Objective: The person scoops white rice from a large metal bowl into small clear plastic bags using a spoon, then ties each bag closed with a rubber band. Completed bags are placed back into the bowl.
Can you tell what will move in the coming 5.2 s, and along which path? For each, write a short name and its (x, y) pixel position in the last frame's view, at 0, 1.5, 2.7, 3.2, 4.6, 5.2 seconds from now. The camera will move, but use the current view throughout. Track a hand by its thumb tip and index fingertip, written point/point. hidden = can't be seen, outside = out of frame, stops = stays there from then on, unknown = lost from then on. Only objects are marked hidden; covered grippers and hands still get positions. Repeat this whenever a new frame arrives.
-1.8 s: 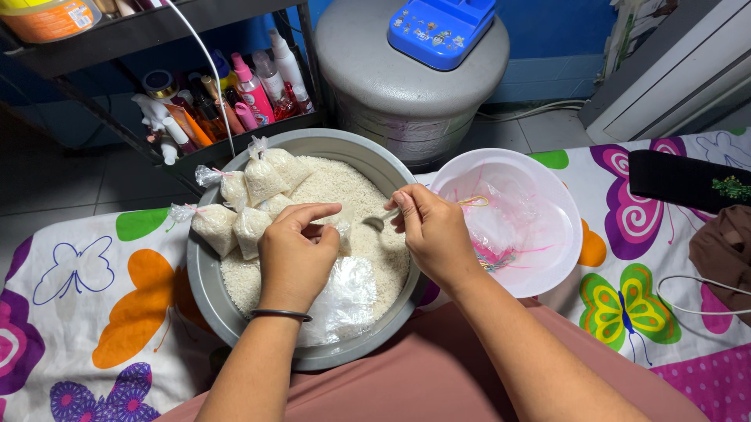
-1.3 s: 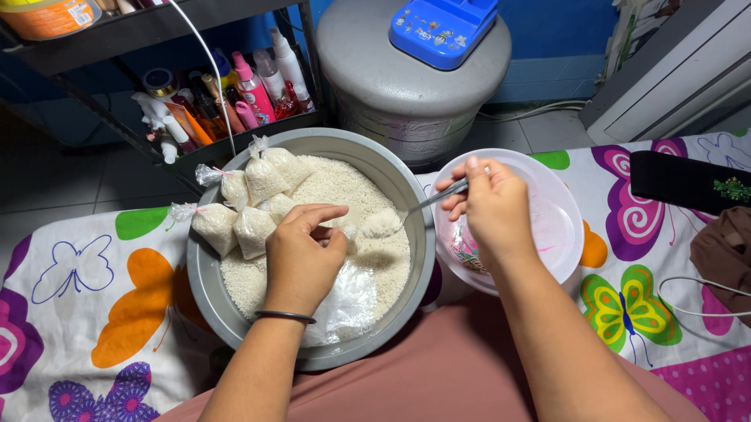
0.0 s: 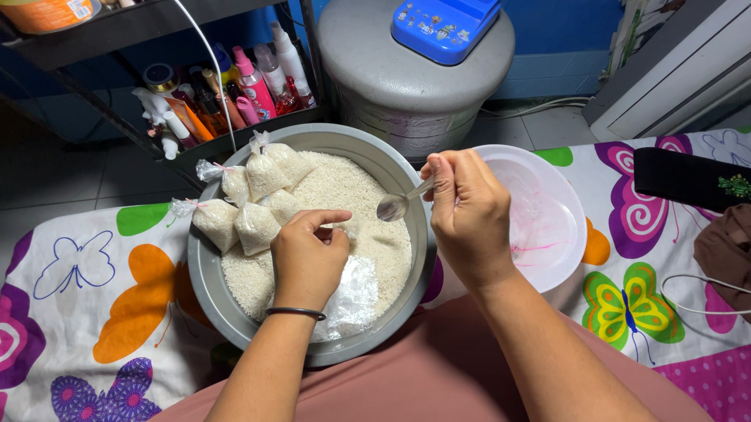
metal spoon: (411, 195) hidden (436, 210) stops
small clear plastic rice bag: (346, 232) (376, 232) (365, 214) (363, 210) (387, 235) (397, 237)
thin rubber band: hidden hidden hidden hidden (466, 205) (400, 216)
left hand: (341, 231)/(347, 218) (369, 220)/(368, 217) (345, 194)/(354, 190) (339, 189)/(343, 189) (372, 233)/(381, 225) (399, 238)/(399, 229)
right hand: (433, 161)/(427, 172) (386, 225)/(382, 205) (369, 232)/(366, 199) (366, 234)/(364, 195) (478, 208)/(485, 205) (411, 229)/(403, 211)

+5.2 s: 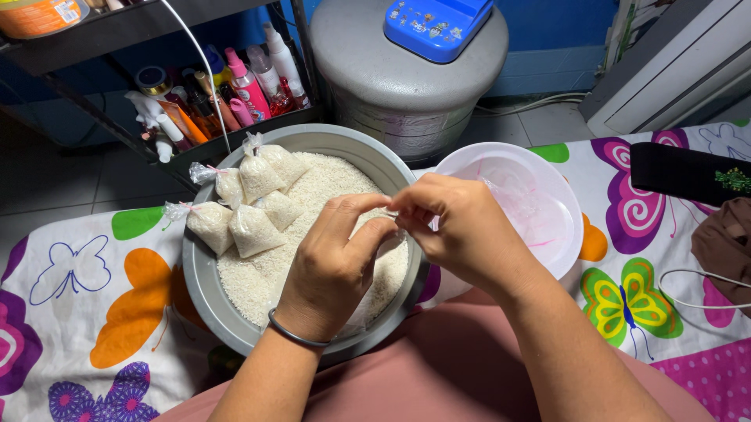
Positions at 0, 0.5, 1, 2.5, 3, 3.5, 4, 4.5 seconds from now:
small clear plastic rice bag: (388, 234) (386, 244) (378, 224) (376, 215) (380, 222) (358, 210) (373, 227) (370, 229)
thin rubber band: (392, 213) (389, 220) (355, 216) (377, 210) hidden hidden hidden hidden
left hand: (391, 235)/(390, 227) (370, 230)/(380, 219) (352, 216)/(355, 213) (368, 208)/(366, 199) (372, 216)/(373, 208) (341, 197)/(336, 191) (367, 212)/(370, 205) (368, 212)/(355, 189)
right hand: (403, 226)/(395, 209) (398, 226)/(398, 191) (360, 245)/(370, 216) (383, 210)/(375, 211) (387, 209)/(377, 213) (363, 236)/(360, 231) (380, 221)/(375, 208) (379, 221)/(376, 212)

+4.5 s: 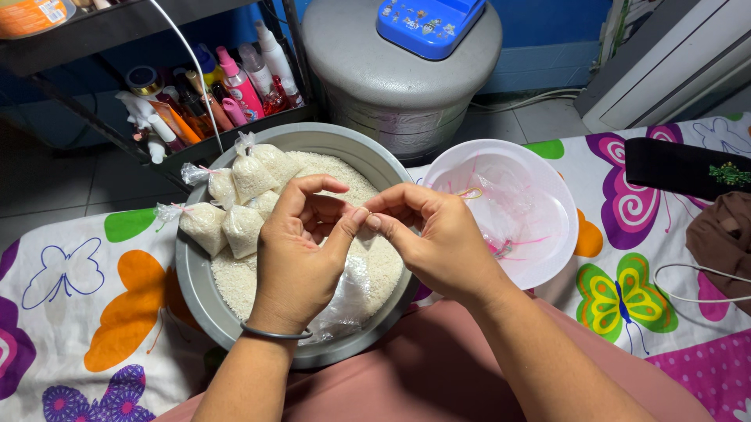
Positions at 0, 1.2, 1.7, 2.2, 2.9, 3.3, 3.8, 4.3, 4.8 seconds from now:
small clear plastic rice bag: (363, 227) (375, 223) (360, 216) (370, 233) (377, 222) (375, 227) (263, 183) (228, 200) hidden
thin rubber band: hidden hidden (353, 218) (363, 215) (377, 211) (369, 210) (278, 190) (208, 176) hidden
left hand: (360, 211)/(347, 188) (363, 211)/(370, 210) (346, 201)/(348, 198) (361, 215)/(361, 215) (366, 208)/(364, 203) (361, 207)/(358, 200) (240, 168)/(234, 163) (202, 179)/(197, 181) (278, 196)/(275, 191)
right hand: (372, 220)/(369, 211) (381, 216)/(378, 204) (367, 242)/(366, 228) (381, 220)/(378, 213) (383, 211)/(377, 210) (380, 214)/(378, 216) (381, 210)/(377, 205) (355, 270)/(356, 259) (342, 314)/(336, 294)

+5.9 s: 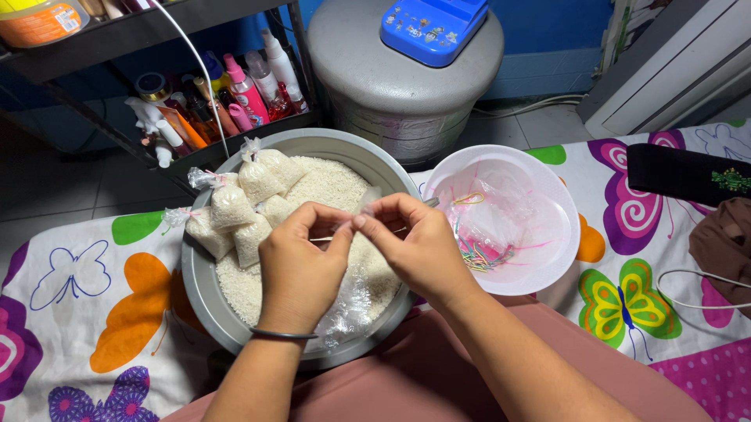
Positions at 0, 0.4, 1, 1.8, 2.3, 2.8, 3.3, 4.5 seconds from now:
metal spoon: (429, 203) (419, 209) (404, 217) (409, 213) (396, 203) (389, 192) (393, 217) (393, 197)
small clear plastic rice bag: (365, 211) (372, 223) (317, 233) (327, 234) (345, 231) (309, 229) (310, 231) (333, 228)
left hand: (350, 225)/(346, 224) (368, 227)/(356, 223) (316, 224)/(328, 219) (322, 227)/(332, 216) (346, 232)/(351, 215) (313, 217)/(320, 207) (314, 223)/(322, 212) (328, 228)/(335, 216)
right hand: (359, 221)/(362, 219) (371, 218)/(373, 217) (406, 207)/(414, 187) (449, 169)/(434, 184) (427, 157)/(416, 181) (408, 173)/(400, 178) (420, 178)/(405, 194) (401, 172)/(402, 178)

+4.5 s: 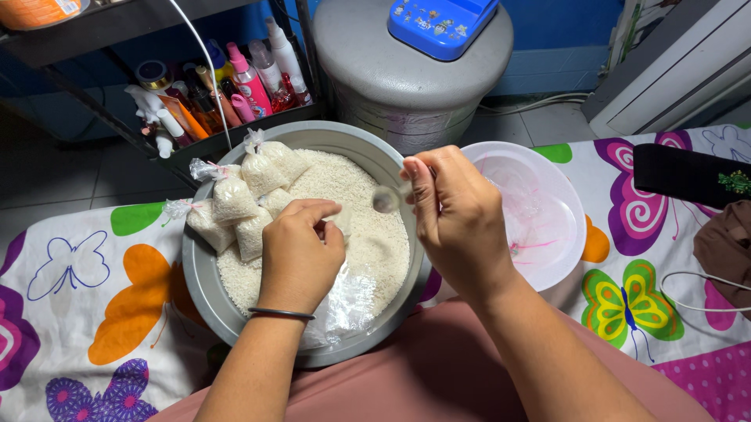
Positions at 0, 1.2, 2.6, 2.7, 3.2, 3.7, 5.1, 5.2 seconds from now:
metal spoon: (400, 192) (383, 204) (408, 192) (400, 195) (383, 190) (406, 212) (435, 194) (435, 194)
small clear plastic rice bag: (337, 223) (341, 226) (331, 221) (334, 225) (340, 223) (342, 226) (368, 229) (379, 230)
left hand: (331, 222)/(339, 210) (341, 223)/(347, 206) (326, 221)/(334, 203) (331, 223)/(337, 204) (334, 222)/(339, 201) (335, 220)/(339, 201) (364, 217)/(362, 191) (371, 231)/(367, 187)
right hand: (409, 166)/(409, 173) (397, 168)/(394, 184) (471, 139)/(446, 161) (455, 143)/(430, 165) (398, 170)/(400, 176) (416, 187)/(419, 179) (376, 223)/(372, 211) (380, 220)/(379, 211)

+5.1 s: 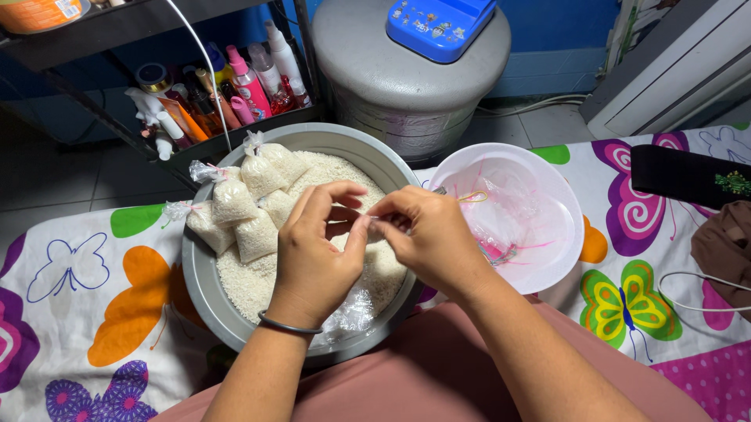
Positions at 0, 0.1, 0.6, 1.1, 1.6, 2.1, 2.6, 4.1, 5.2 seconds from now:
small clear plastic rice bag: (367, 231) (378, 231) (367, 209) (355, 202) (365, 199) (367, 217) (364, 239) (388, 236) (383, 227)
thin rubber band: hidden hidden hidden hidden hidden hidden hidden (388, 211) (362, 217)
left hand: (363, 219)/(361, 193) (370, 233)/(366, 189) (350, 200)/(350, 189) (330, 185)/(344, 180) (338, 188)/(339, 182) (346, 212)/(344, 212) (354, 238)/(351, 236) (375, 240)/(383, 227) (356, 219)/(360, 220)
right hand: (375, 224)/(371, 212) (379, 221)/(378, 213) (367, 235)/(382, 173) (363, 231)/(365, 186) (384, 218)/(371, 193) (434, 235)/(437, 244) (494, 255)/(489, 256) (396, 226)/(391, 200) (370, 245)/(370, 222)

